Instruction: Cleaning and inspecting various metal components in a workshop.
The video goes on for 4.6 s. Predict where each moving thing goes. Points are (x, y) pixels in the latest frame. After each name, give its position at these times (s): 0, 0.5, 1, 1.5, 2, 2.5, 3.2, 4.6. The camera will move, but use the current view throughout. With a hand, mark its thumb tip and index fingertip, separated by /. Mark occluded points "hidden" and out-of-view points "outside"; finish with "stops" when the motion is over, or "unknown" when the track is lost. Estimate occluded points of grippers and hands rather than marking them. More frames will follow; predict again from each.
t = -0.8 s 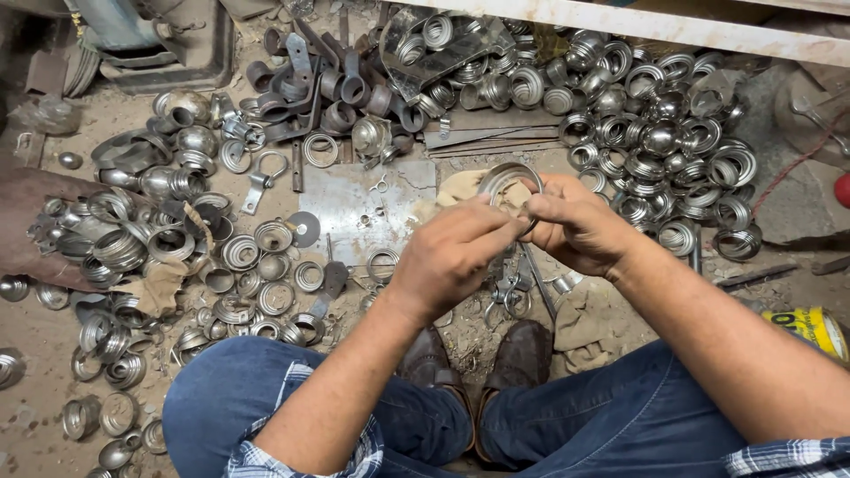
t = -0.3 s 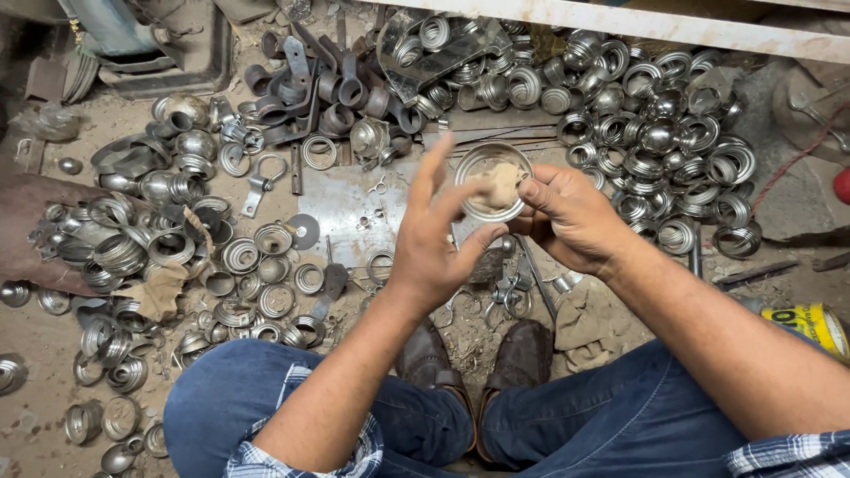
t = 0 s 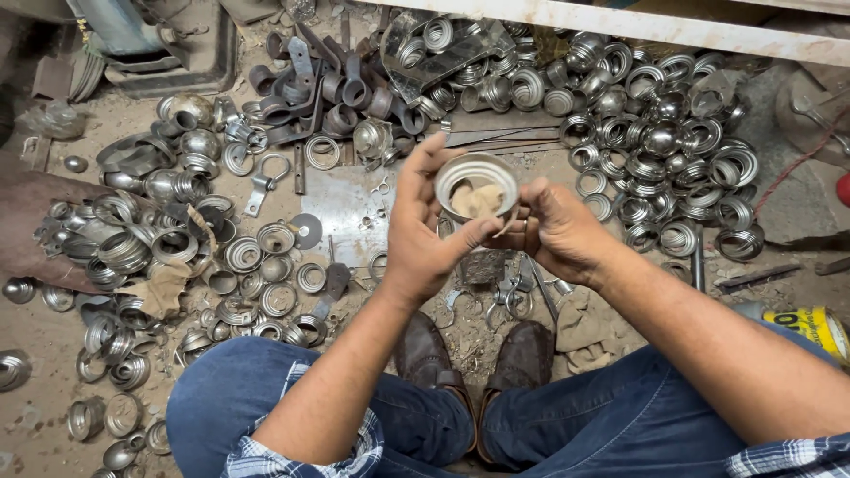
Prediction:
shiny stepped metal ring: (475, 190) (474, 196) (470, 217) (478, 228) (469, 194) (460, 199) (460, 197) (465, 220)
small beige cleaning rag: (479, 200) (499, 218) (488, 182) (491, 183) (472, 266) (476, 217) (473, 219) (473, 203)
left hand: (494, 223)/(438, 135) (479, 206)/(480, 168) (460, 188)/(474, 192) (470, 190)/(488, 206) (466, 200)/(476, 179) (450, 198)/(468, 184) (451, 201)/(466, 177) (448, 197)/(475, 174)
right hand: (540, 182)/(491, 198) (493, 223)/(494, 200) (515, 192)/(505, 173) (492, 207)/(486, 190) (469, 245)/(455, 248) (476, 255)/(454, 223) (485, 243)/(466, 220) (479, 223)/(470, 194)

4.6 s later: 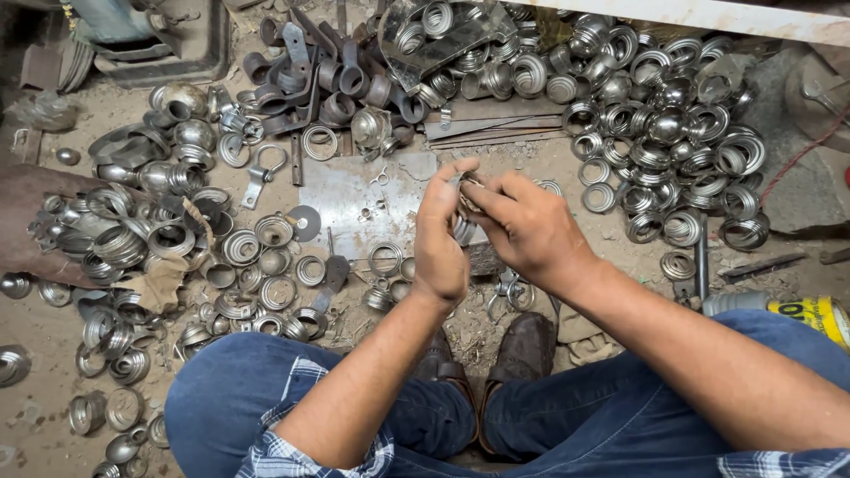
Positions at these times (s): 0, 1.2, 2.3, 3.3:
shiny stepped metal ring: (462, 212) (459, 196) (446, 209) (472, 223)
small beige cleaning rag: (470, 195) hidden (452, 239) (486, 215)
left hand: (444, 189)/(472, 164) (458, 201)/(477, 174) (433, 191)/(456, 183) (462, 230)/(484, 183)
right hand: (476, 215)/(467, 185) (467, 223)/(458, 238) (439, 243)/(443, 252) (472, 218)/(462, 216)

